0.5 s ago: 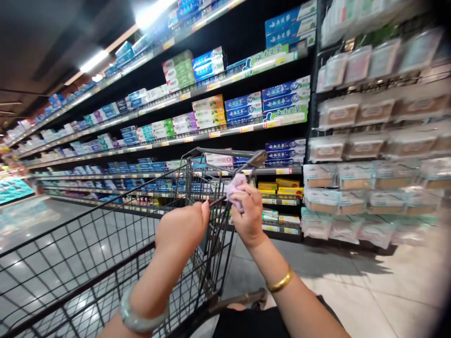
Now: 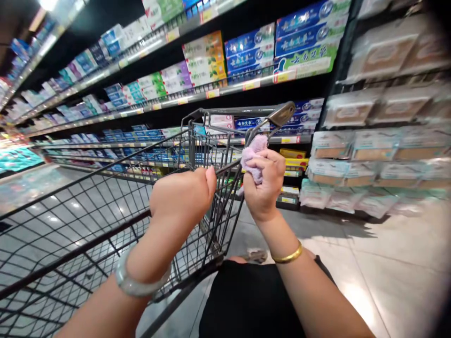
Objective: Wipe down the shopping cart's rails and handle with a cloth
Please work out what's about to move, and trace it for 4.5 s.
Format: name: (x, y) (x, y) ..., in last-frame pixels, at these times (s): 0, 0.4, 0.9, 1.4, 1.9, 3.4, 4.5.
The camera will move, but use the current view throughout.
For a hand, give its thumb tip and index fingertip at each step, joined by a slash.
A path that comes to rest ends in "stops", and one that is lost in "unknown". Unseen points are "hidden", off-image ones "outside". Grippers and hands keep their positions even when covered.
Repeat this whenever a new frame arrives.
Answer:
lilac cleaning cloth: (254, 158) (273, 161) (269, 169) (270, 169) (281, 170) (241, 177) (229, 194)
dark wire shopping cart: (141, 221) (158, 212) (173, 203) (169, 196) (170, 195) (179, 186) (161, 203)
left hand: (210, 171)/(195, 186) (222, 166)/(206, 180) (233, 160)/(216, 174) (231, 157)/(218, 171) (228, 155)/(218, 169) (201, 172)/(203, 177) (202, 177)/(206, 172)
right hand: (245, 174)/(240, 168) (261, 176)/(256, 170) (261, 179)/(255, 175) (267, 179)/(264, 170) (274, 177)/(270, 168) (239, 187)/(233, 182) (220, 208)/(215, 206)

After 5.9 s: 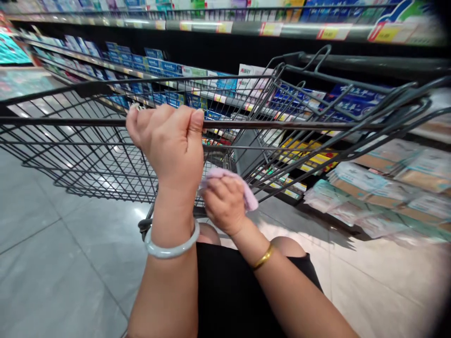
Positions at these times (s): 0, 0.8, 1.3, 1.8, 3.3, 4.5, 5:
lilac cleaning cloth: (229, 183) (219, 167) (202, 181) (196, 192) (198, 162) (205, 163) (271, 150)
dark wire shopping cart: (194, 141) (191, 147) (177, 150) (173, 151) (177, 150) (169, 158) (172, 160)
left hand: (202, 111)/(201, 130) (162, 125)/(163, 132) (161, 129)/(169, 135) (158, 134)/(172, 136) (159, 136)/(170, 138) (156, 145)/(167, 143) (153, 147)/(163, 142)
right hand: (207, 191)/(202, 192) (190, 182)/(184, 181) (163, 195)/(165, 197) (152, 206)/(159, 209) (178, 185)/(170, 189) (192, 187)/(181, 192) (251, 165)/(245, 166)

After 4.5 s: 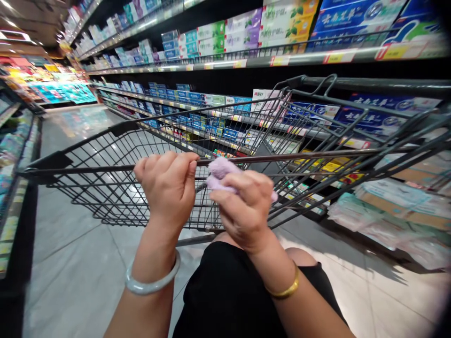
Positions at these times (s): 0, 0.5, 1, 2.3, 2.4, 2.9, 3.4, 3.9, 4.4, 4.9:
lilac cleaning cloth: (227, 176) (277, 166) (302, 168) (335, 165) (305, 159) (306, 157) (264, 143) (270, 141) (230, 148) (209, 158)
dark wire shopping cart: (201, 172) (203, 173) (204, 172) (198, 171) (197, 171) (198, 173) (186, 173) (183, 173) (185, 175) (178, 179)
left hand: (194, 163)/(199, 161) (191, 165)/(196, 160) (191, 163)/(195, 160) (181, 168)/(187, 160) (180, 168)/(185, 160) (178, 171)/(184, 164) (169, 167)/(170, 165) (163, 170)/(166, 168) (183, 171)/(181, 166) (182, 175)/(184, 169)
right hand: (218, 194)/(210, 197) (263, 177)/(257, 178) (300, 173)/(294, 167) (334, 167)/(333, 157) (297, 168)/(292, 159) (300, 167)/(296, 156) (257, 164)/(244, 155) (258, 158)/(249, 150) (229, 165)/(219, 159) (207, 181)/(190, 177)

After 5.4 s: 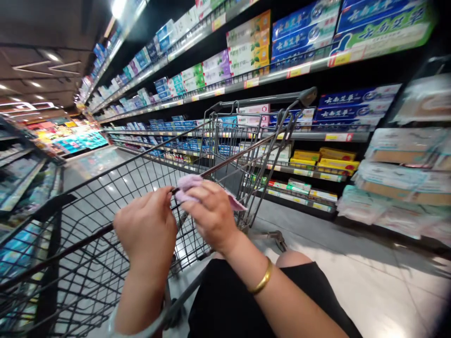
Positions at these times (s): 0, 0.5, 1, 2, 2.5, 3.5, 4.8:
lilac cleaning cloth: (196, 189) (210, 186) (216, 189) (213, 192) (219, 182) (217, 200) (211, 208)
dark wire shopping cart: (161, 208) (156, 208) (154, 199) (152, 212) (167, 200) (176, 201) (174, 200)
left hand: (168, 196)/(172, 191) (173, 187)/(175, 183) (183, 178)/(185, 173) (180, 190)/(175, 200) (206, 182)/(201, 177) (206, 182)/(194, 187) (215, 172)/(205, 175)
right hand: (192, 206)/(179, 207) (212, 194)/(201, 194) (214, 197)/(207, 194) (213, 199)/(205, 194) (216, 192)/(212, 186) (218, 200)/(214, 194) (217, 195)/(214, 187)

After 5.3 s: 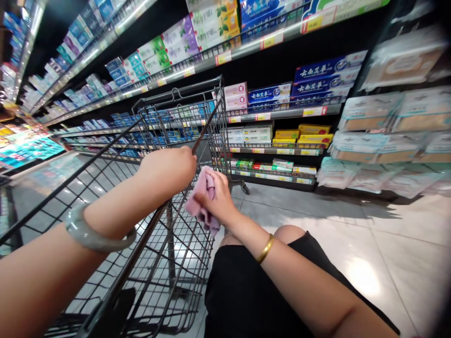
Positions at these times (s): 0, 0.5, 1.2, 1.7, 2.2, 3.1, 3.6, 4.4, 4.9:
lilac cleaning cloth: (203, 197) (204, 196) (206, 185) (205, 191) (209, 190) (208, 181) (209, 189) (211, 193) (206, 192)
right hand: (197, 194)/(206, 172) (200, 192)/(201, 173) (204, 178)/(212, 161) (198, 188)/(200, 169) (207, 187)/(206, 173) (193, 195)/(205, 171) (206, 192)/(208, 178) (203, 190)/(206, 180) (199, 191)/(203, 178)

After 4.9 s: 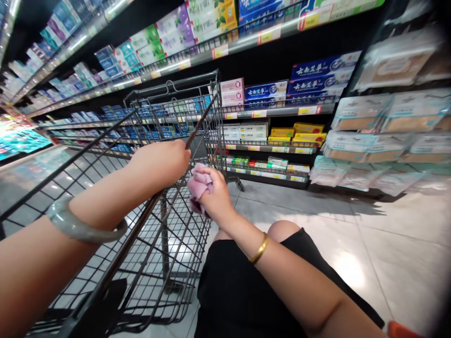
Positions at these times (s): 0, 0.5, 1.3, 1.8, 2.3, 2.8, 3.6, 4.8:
lilac cleaning cloth: (199, 187) (189, 193) (195, 187) (196, 184) (200, 184) (207, 184) (205, 184) (186, 193)
left hand: (187, 153)/(178, 157) (188, 156)/(180, 160) (187, 154)/(178, 158) (187, 154)/(179, 158) (188, 153)/(178, 157) (188, 152)/(178, 157) (188, 152)/(177, 156) (181, 161)/(174, 165)
right hand: (192, 186)/(197, 173) (184, 190)/(190, 174) (188, 187)/(194, 171) (189, 186)/(195, 171) (195, 186)/(197, 172) (202, 185)/(203, 173) (201, 186)/(200, 174) (181, 197)/(181, 182)

